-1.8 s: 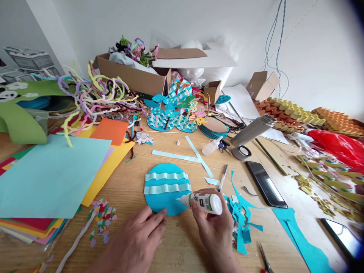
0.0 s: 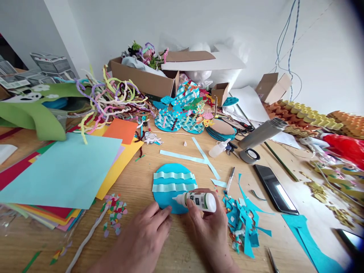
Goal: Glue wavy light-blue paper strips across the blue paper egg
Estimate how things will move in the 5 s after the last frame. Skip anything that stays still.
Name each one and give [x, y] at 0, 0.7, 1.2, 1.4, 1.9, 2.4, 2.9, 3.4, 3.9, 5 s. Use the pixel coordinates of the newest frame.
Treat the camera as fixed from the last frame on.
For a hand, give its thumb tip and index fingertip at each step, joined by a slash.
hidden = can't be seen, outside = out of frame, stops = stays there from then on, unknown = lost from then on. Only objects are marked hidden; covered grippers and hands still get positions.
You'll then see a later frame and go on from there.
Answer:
white glue bottle with label: [197, 201] [197, 201] [199, 200] [197, 200] [197, 201] [197, 200] [223, 196] stops
right hand: [190, 199]/[194, 197] [189, 198]/[193, 198] [191, 197]/[195, 197] [189, 198]/[193, 197] [189, 197]/[193, 197] [189, 197]/[193, 197] [220, 189]/[219, 195] [217, 191]/[222, 197] [215, 192]/[220, 196] [214, 192]/[219, 196]

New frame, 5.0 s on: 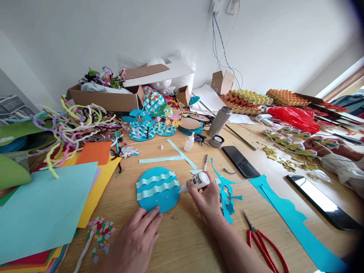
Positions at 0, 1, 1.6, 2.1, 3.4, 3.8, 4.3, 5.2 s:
white glue bottle with label: [196, 182] [196, 182] [182, 179] [162, 189] [160, 194] [164, 191] [159, 194] [179, 177]
left hand: [154, 230]/[164, 216] [154, 229]/[164, 215] [147, 221]/[152, 213] [148, 228]/[154, 211] [144, 228]/[151, 217] [145, 228]/[151, 212] [144, 229]/[151, 217] [146, 228]/[151, 213]
right hand: [188, 181]/[193, 183] [188, 180]/[194, 183] [177, 175]/[180, 180] [154, 188]/[162, 192] [149, 196]/[156, 198] [155, 191]/[161, 190] [150, 195]/[157, 197] [180, 171]/[180, 176]

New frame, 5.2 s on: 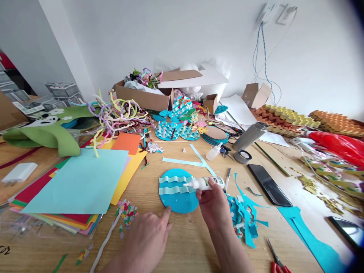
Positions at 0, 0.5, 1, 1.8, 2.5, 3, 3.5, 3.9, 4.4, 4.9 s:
white glue bottle with label: [206, 184] [221, 178] [219, 178] [210, 183] [216, 178] [212, 180] [211, 181] [209, 180] [207, 192] [211, 182]
blue paper egg with wavy strips: [179, 190] [181, 194] [183, 198] [174, 190] [182, 197] [182, 196] [180, 187] [174, 183] [173, 185] [172, 185]
left hand: [165, 223]/[170, 210] [161, 215]/[163, 204] [167, 209]/[162, 219] [155, 182]/[156, 179] [161, 199]/[164, 198] [168, 214]/[175, 219] [167, 202]/[164, 193] [159, 191]/[152, 177] [155, 184]/[151, 169] [174, 216]/[178, 206]
right hand: [209, 178]/[207, 183] [230, 173]/[227, 176] [225, 173]/[222, 176] [214, 176]/[213, 178] [222, 174]/[220, 175] [219, 174]/[216, 176] [212, 176]/[209, 180] [214, 175]/[212, 177] [212, 182]/[208, 187] [214, 176]/[210, 179]

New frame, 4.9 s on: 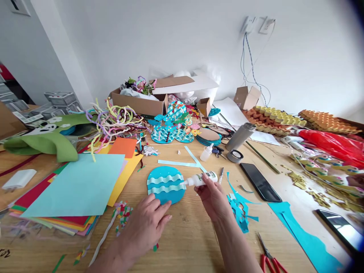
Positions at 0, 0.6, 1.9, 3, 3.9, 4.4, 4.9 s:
white glue bottle with label: [201, 180] [199, 185] [191, 189] [189, 190] [189, 190] [189, 191] [194, 188]
right hand: [203, 174]/[201, 177] [194, 181]/[197, 186] [183, 188]/[188, 189] [181, 190]/[186, 190] [181, 189]/[186, 190] [181, 190]/[187, 191] [187, 184]/[192, 186]

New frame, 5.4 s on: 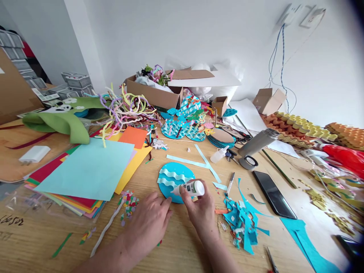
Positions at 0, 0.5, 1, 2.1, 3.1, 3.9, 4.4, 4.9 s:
white glue bottle with label: [190, 189] [188, 189] [188, 189] [191, 190] [217, 200] stops
left hand: [168, 208]/[171, 206] [168, 209]/[171, 206] [168, 209]/[172, 207] [169, 209]/[171, 207] [170, 214]/[179, 203] stops
right hand: [183, 187]/[187, 188] [179, 188]/[184, 188] [179, 187]/[184, 188] [183, 187]/[188, 187] [216, 193]/[216, 198] [208, 195]/[213, 198] stops

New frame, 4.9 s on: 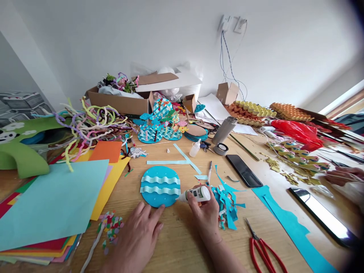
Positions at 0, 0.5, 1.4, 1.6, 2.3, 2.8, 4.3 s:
white glue bottle with label: [196, 194] [196, 195] [196, 195] [196, 194] [195, 195] [195, 194] [178, 186]
left hand: [158, 221]/[166, 207] [158, 222]/[166, 207] [158, 222]/[166, 207] [158, 223]/[165, 207] [158, 222]/[166, 205] [158, 222]/[166, 206] [155, 218]/[158, 206]
right hand: [188, 192]/[193, 193] [188, 192]/[193, 193] [188, 192]/[193, 193] [188, 193]/[193, 193] [187, 192]/[192, 192] [187, 192]/[192, 192] [175, 179]/[178, 186]

